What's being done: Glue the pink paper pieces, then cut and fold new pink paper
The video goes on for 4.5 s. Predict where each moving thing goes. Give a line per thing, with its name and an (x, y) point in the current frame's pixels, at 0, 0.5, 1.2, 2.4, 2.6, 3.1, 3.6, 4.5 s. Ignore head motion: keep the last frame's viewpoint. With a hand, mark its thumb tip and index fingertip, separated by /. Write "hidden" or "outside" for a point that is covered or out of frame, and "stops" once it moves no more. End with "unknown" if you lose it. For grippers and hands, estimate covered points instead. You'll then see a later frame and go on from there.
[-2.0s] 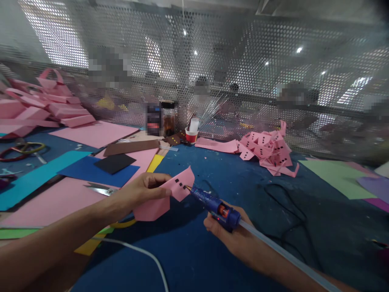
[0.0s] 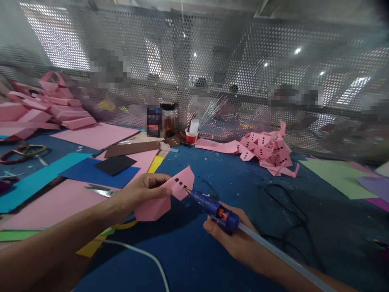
pink paper cutout with black squares: (168, 193) (167, 192) (168, 193) (168, 193) (168, 193) (167, 191) (168, 192) (179, 203)
blue hot glue gun: (218, 213) (218, 213) (217, 213) (217, 213) (217, 213) (218, 211) (217, 211) (237, 187)
left hand: (177, 191)/(177, 192) (178, 191)/(179, 191) (179, 191)/(181, 192) (179, 191)/(181, 192) (179, 192)/(181, 192) (178, 189)/(179, 189) (178, 191)/(178, 191) (190, 201)/(187, 199)
right hand: (207, 222)/(212, 227) (208, 224)/(210, 224) (207, 224)/(211, 226) (206, 224)/(211, 226) (207, 223)/(211, 225) (209, 223)/(212, 222) (207, 224)/(210, 223) (221, 195)/(218, 199)

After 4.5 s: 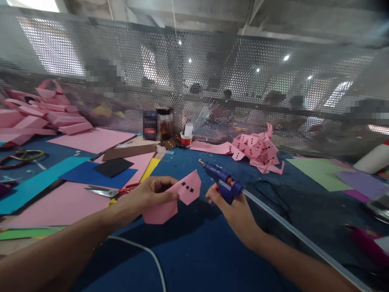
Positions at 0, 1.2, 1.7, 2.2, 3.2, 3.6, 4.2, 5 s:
pink paper cutout with black squares: (174, 197) (168, 189) (168, 189) (168, 188) (178, 203) (181, 204) (193, 190) (189, 179)
blue hot glue gun: (225, 182) (213, 200) (213, 200) (213, 201) (225, 183) (225, 184) (239, 173) (206, 204)
left hand: (183, 194)/(182, 194) (177, 183)/(178, 185) (178, 185)/(179, 186) (177, 184)/(180, 184) (185, 203)/(189, 197) (187, 205)/(189, 198) (178, 188)/(177, 192) (179, 184)/(176, 185)
right hand: (211, 188)/(209, 193) (204, 206)/(207, 213) (203, 209)/(208, 214) (203, 210)/(207, 214) (209, 190)/(209, 193) (207, 192)/(211, 193) (220, 179)/(222, 185) (197, 213)/(211, 218)

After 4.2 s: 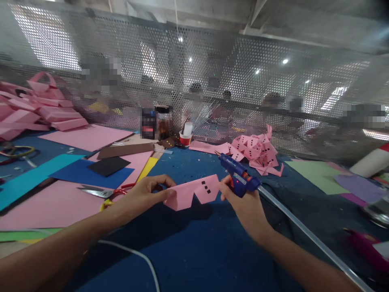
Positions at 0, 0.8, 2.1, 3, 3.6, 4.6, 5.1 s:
pink paper cutout with black squares: (192, 192) (188, 180) (189, 181) (189, 181) (189, 180) (189, 180) (186, 177)
blue hot glue gun: (240, 175) (206, 208) (206, 209) (205, 209) (205, 209) (206, 209) (207, 202)
left hand: (177, 190)/(175, 194) (178, 186)/(175, 187) (179, 185)/(175, 186) (178, 185)/(176, 186) (177, 185)/(175, 186) (176, 185)/(175, 185) (175, 182)/(173, 182)
right hand: (220, 182)/(223, 187) (196, 217)/(210, 222) (197, 217)/(209, 222) (197, 218)/(211, 224) (197, 218)/(210, 224) (196, 218)/(211, 224) (199, 214)/(208, 220)

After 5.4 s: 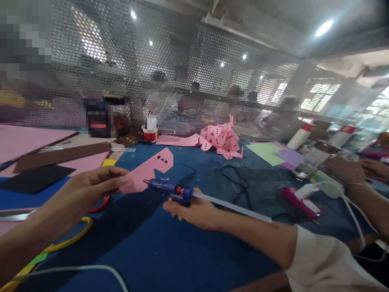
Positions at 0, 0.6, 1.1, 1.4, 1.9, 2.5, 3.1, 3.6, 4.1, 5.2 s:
pink paper cutout with black squares: (146, 170) (115, 156) (99, 151) (93, 151) (90, 153) (91, 154) (92, 154) (92, 153) (100, 154) (133, 172)
blue hot glue gun: (174, 191) (188, 174) (178, 160) (172, 159) (157, 159) (154, 160) (152, 161) (153, 161) (160, 160) (159, 197)
left hand: (133, 177)/(131, 177) (101, 165)/(100, 163) (80, 160)/(78, 159) (75, 159)/(71, 158) (69, 160)/(69, 159) (70, 162)/(70, 159) (72, 161)/(71, 160) (72, 161)/(72, 159) (84, 164)/(88, 159) (112, 183)/(120, 178)
right hand: (164, 207)/(172, 210) (174, 185)/(177, 192) (168, 169)/(173, 177) (164, 169)/(169, 174) (150, 167)/(155, 170) (149, 168)/(157, 175) (148, 169)/(157, 175) (148, 169)/(156, 174) (151, 170)/(157, 177) (149, 204)/(162, 205)

